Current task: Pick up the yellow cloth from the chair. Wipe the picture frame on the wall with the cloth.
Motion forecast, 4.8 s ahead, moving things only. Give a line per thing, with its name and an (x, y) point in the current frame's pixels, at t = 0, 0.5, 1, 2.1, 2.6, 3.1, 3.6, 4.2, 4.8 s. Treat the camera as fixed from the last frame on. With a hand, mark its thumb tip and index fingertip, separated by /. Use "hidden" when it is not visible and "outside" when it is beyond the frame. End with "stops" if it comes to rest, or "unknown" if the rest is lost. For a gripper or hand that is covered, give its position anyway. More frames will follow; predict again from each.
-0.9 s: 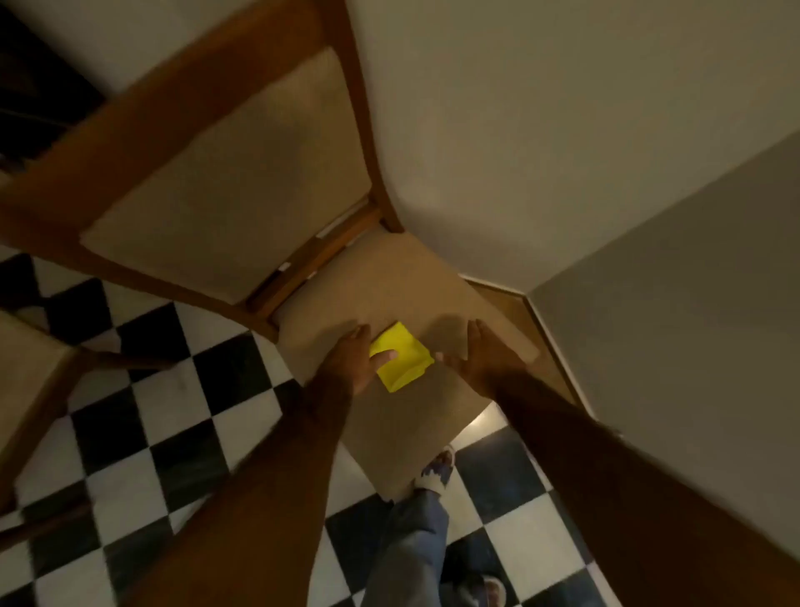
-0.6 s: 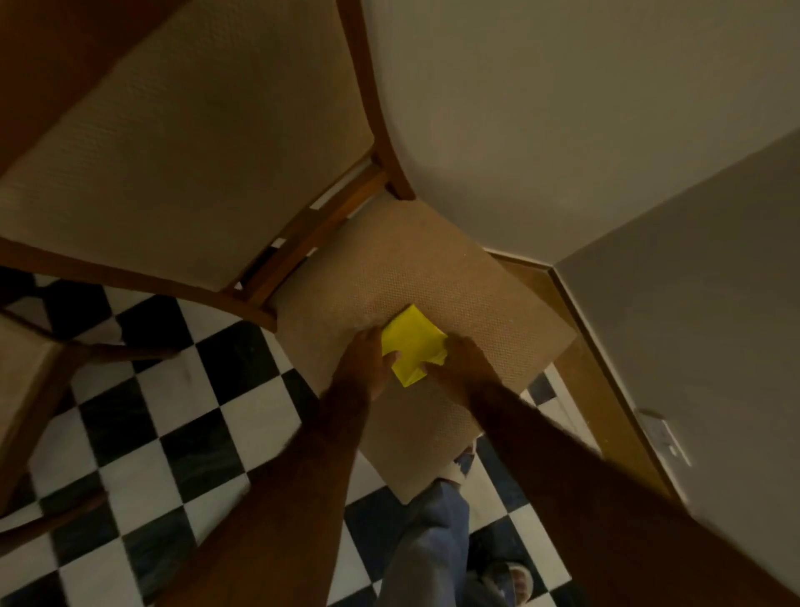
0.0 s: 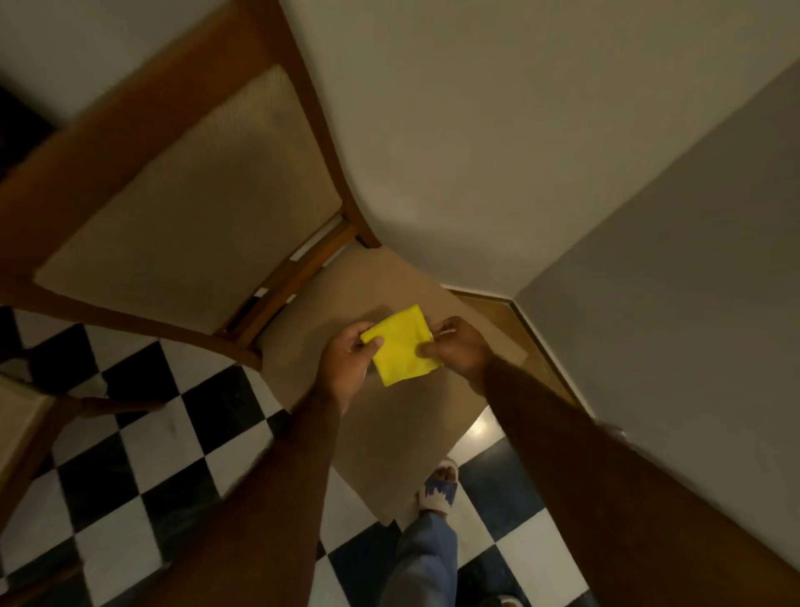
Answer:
folded yellow cloth: (402, 345) outside hidden hidden hidden hidden hidden hidden hidden
left hand: (382, 337)/(379, 326) outside unknown
right hand: (423, 353)/(431, 340) outside unknown

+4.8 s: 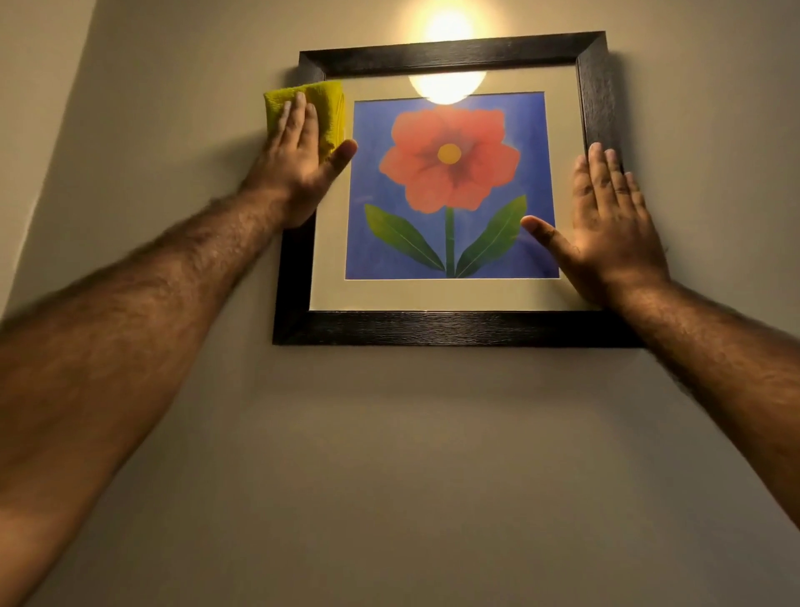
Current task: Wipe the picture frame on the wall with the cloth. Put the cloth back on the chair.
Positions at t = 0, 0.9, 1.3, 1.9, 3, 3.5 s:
folded yellow cloth: (306, 121) (274, 229) (293, 238) (256, 253) outside hidden
left hand: (351, 154)/(306, 116) (265, 213)/(266, 182) (283, 220)/(283, 202) (214, 235)/(217, 218) unknown
right hand: (534, 218)/(595, 153) (527, 224)/(591, 158) (531, 223)/(595, 158) (285, 266)/(332, 199) outside unknown

